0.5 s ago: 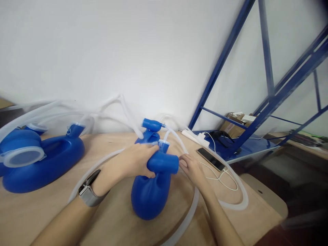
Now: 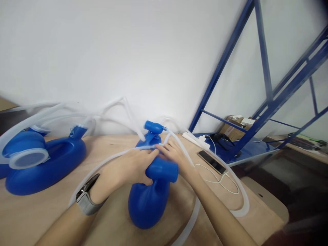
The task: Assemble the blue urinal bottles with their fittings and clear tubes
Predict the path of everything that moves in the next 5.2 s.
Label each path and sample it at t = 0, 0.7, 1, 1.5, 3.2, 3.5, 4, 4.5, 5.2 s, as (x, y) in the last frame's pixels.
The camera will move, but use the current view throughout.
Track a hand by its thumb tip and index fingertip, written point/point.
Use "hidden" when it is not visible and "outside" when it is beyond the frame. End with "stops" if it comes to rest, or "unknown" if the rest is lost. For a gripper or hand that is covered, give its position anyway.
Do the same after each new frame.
blue urinal bottle: (150, 192) (150, 194) (150, 196) (150, 196) (151, 204) (151, 204) (151, 209) (142, 204) (138, 203)
clear tube with cap: (92, 173) (89, 171) (87, 171) (89, 170) (96, 168) (96, 169) (95, 169) (98, 167) (98, 167)
left hand: (149, 179)/(156, 162) (147, 177)/(162, 156) (148, 179)/(160, 157) (146, 181)/(156, 162) (144, 192)/(162, 172) (146, 195)/(160, 173) (143, 203)/(162, 179) (137, 198)/(150, 172) (137, 198)/(152, 171)
right hand: (157, 154)/(154, 147) (154, 155)/(150, 151) (156, 157)/(151, 145) (158, 137)/(156, 142) (155, 139)/(165, 148) (155, 140)/(167, 150) (156, 138)/(167, 144) (169, 146)/(173, 150) (154, 198)/(137, 172)

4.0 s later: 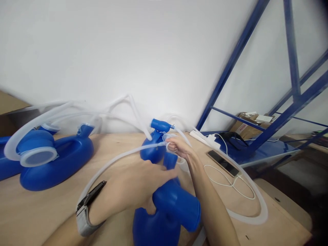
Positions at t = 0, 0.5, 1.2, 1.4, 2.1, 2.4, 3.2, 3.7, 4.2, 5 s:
blue urinal bottle: (159, 214) (149, 208) (145, 205) (147, 206) (152, 200) (155, 198) (167, 196) (165, 196) (172, 182) (177, 178)
blue urinal bottle: (154, 146) (154, 146) (154, 146) (154, 146) (154, 146) (154, 146) (154, 146) (156, 143) (125, 160) (127, 163)
clear tube with cap: (101, 169) (104, 168) (104, 168) (104, 168) (104, 168) (104, 168) (104, 168) (104, 168) (112, 157) (89, 159)
left hand: (151, 207)/(170, 182) (145, 201)/(158, 173) (144, 201)/(160, 173) (149, 201)/(163, 171) (140, 191)/(141, 176) (145, 192)/(147, 176) (157, 157)/(158, 151) (158, 146)/(157, 135) (125, 154)/(126, 137) (106, 160)/(103, 157)
right hand: (162, 138)/(175, 144) (177, 146)/(181, 150) (161, 200)/(143, 172) unknown

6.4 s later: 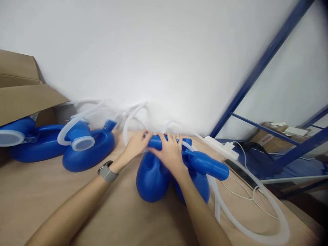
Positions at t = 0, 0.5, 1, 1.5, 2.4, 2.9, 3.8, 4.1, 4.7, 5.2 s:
blue urinal bottle: (153, 172) (153, 176) (158, 177) (159, 179) (159, 179) (157, 181) (158, 183) (157, 186) (155, 188) (155, 184)
white plastic ring: hidden (145, 141) (149, 141) (149, 143) (129, 182) stops
clear corrugated tube: (282, 220) (282, 220) (282, 220) (282, 220) (282, 220) (283, 217) (285, 216) (283, 214) (272, 192) (271, 192)
left hand: (152, 133)/(151, 138) (146, 131)/(149, 136) (145, 156)/(147, 149) (157, 147)/(147, 149) (159, 153)/(158, 141) (157, 157)/(156, 142) (155, 156)/(154, 144) (164, 162)/(159, 143) (162, 165)/(155, 147) (162, 161)/(156, 142)
right hand: (149, 147)/(157, 133) (150, 147)/(157, 135) (153, 149)/(158, 137) (153, 150)/(158, 137) (187, 128)/(180, 118) (178, 140)/(175, 144) (174, 147)/(171, 138) (165, 154)/(171, 150) (162, 157)/(176, 159) (168, 154)/(177, 152)

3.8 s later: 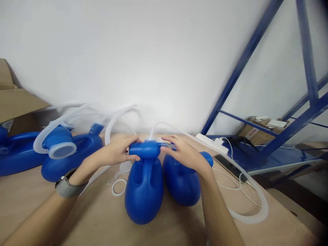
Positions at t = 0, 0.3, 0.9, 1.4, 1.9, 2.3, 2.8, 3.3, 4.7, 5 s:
blue urinal bottle: (145, 185) (144, 188) (143, 191) (142, 187) (143, 196) (144, 197) (141, 200) (137, 203) (129, 221) (136, 221)
clear corrugated tube: (264, 204) (262, 203) (250, 183) (248, 182) (256, 191) stops
clear tube with cap: (110, 127) (110, 127) (110, 127) (110, 127) (112, 130) (113, 131) (114, 132) (112, 132) (136, 135) (134, 136)
left hand: (142, 158)/(141, 145) (151, 163)/(147, 145) (150, 166)/(144, 148) (150, 162)/(144, 143) (150, 171)/(147, 145) (139, 170)/(147, 145) unknown
right hand: (161, 147)/(158, 138) (153, 155)/(159, 151) (149, 158)/(163, 159) (155, 154)/(165, 152) (143, 144)/(139, 142) (151, 145)/(138, 145) (150, 148)/(141, 152) (152, 151)/(144, 153) (145, 163)/(144, 164) (143, 162)/(145, 165)

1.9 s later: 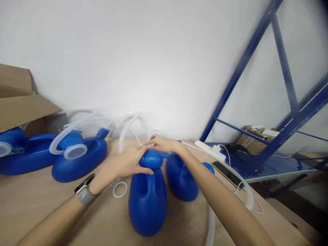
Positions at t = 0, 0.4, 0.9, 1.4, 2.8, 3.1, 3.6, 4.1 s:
blue urinal bottle: (148, 196) (148, 197) (146, 199) (143, 202) (139, 212) (142, 217) (145, 215) (145, 217)
clear tube with cap: (123, 134) (123, 135) (123, 136) (121, 136) (142, 139) (141, 140) (139, 140) (143, 141)
left hand: (153, 173)/(151, 149) (143, 172)/(151, 149) unknown
right hand: (147, 148)/(143, 146) (154, 149)/(142, 149) (153, 152)/(144, 156) (155, 155)/(147, 157) (149, 166)/(147, 167) (147, 164)/(149, 167) (141, 142)/(142, 143) (148, 147)/(151, 150)

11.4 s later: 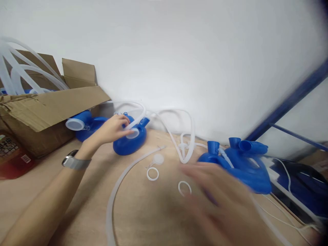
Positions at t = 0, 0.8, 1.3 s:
blue urinal bottle: (130, 138) (131, 140) (135, 144)
left hand: (136, 131)/(127, 131) (137, 123)/(134, 124) (131, 124)/(129, 128)
right hand: (184, 193)/(187, 166) (132, 137)/(132, 129) (147, 126)/(146, 136)

